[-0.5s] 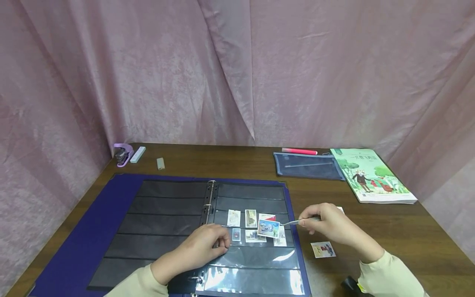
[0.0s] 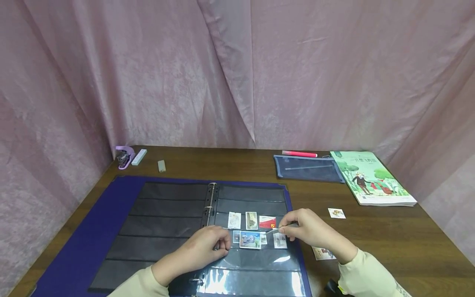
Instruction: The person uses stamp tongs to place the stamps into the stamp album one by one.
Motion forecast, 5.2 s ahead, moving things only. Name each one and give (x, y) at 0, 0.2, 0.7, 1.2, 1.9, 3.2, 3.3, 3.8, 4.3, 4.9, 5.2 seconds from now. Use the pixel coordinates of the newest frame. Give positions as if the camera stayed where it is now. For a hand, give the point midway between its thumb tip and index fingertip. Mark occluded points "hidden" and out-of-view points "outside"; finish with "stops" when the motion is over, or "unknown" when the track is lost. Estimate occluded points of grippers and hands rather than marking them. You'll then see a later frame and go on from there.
metal stamp tongs: (279, 229) (276, 229) (269, 232) (266, 237) (265, 242) (320, 221) (326, 219) (347, 213) (357, 211) (365, 217) (365, 216)
blue picture stamp: (250, 240) (247, 241) (241, 244) (240, 251) (238, 259) stops
right hand: (277, 230) (274, 231) (267, 233) (266, 238) (265, 244) (318, 222) (324, 220) (343, 214) (353, 211) (364, 217) (363, 217)

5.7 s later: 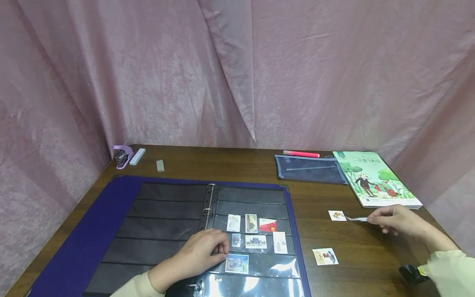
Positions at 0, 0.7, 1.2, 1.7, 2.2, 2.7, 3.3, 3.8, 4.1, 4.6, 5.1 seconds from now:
metal stamp tongs: (367, 219) (364, 215) (361, 217) (357, 220) (351, 219) (344, 219) (333, 219) (328, 218) (327, 217) (329, 213) (325, 217)
small white stamp with orange figure: (337, 215) (335, 216) (332, 217) (327, 219) (322, 219) (314, 220) (304, 220) (304, 220) (304, 221) (305, 215) (298, 220)
right hand: (367, 220) (364, 216) (361, 218) (356, 220) (351, 221) (342, 221) (332, 220) (325, 219) (324, 218) (326, 214) (321, 218)

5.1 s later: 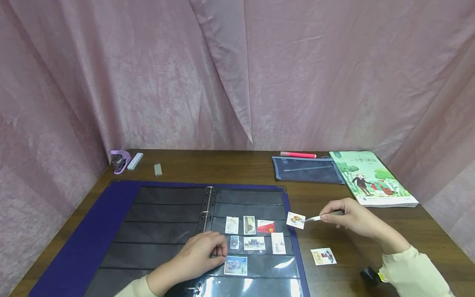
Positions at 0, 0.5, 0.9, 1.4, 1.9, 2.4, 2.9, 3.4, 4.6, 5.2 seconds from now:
metal stamp tongs: (322, 217) (308, 228) (296, 233) (286, 237) (284, 240) (283, 245) (285, 244) (289, 241) (286, 243) (314, 242)
small white stamp with orange figure: (295, 220) (281, 234) (273, 241) (264, 249) (262, 252) (261, 260) stops
right hand: (319, 218) (305, 229) (293, 234) (283, 238) (281, 240) (280, 247) (285, 245) (287, 242) (285, 243) (312, 243)

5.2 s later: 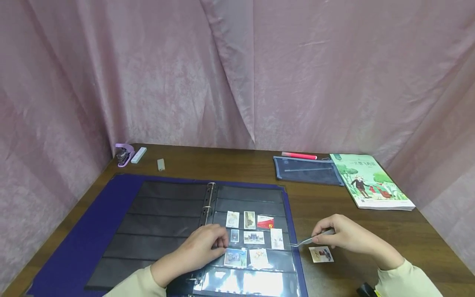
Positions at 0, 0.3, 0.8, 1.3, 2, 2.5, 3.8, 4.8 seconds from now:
metal stamp tongs: (312, 239) (329, 242) (349, 245) (352, 247) (345, 248) (339, 250) (328, 238) (285, 243)
cream stamp with red and dark picture: (321, 254) (321, 254) (321, 254) (321, 252) (313, 257) (312, 261) (299, 249) (257, 257)
left hand: (224, 249) (227, 254) (226, 279) (224, 278) (223, 279) (223, 278) (223, 269) (224, 270)
right hand: (311, 240) (326, 242) (347, 245) (351, 247) (343, 249) (337, 251) (326, 239) (283, 243)

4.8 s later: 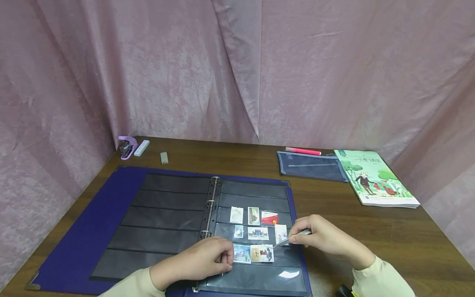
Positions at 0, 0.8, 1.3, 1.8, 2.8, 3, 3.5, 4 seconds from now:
metal stamp tongs: (290, 240) (283, 251) (283, 254) (283, 251) (292, 246) (294, 244) (308, 237) (327, 228)
cream stamp with red and dark picture: (262, 253) (258, 269) (258, 273) (256, 271) (256, 276) stops
right hand: (288, 240) (280, 250) (282, 253) (283, 249) (290, 246) (293, 244) (303, 237) (323, 229)

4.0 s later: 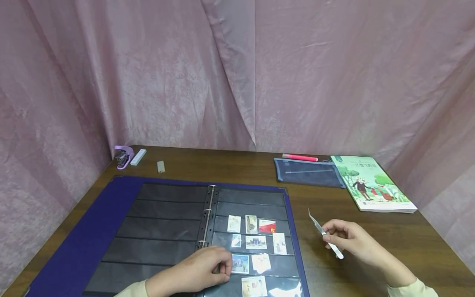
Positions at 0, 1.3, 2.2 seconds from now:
metal stamp tongs: (325, 234) (363, 230) hidden
right hand: (321, 236) (357, 227) unknown

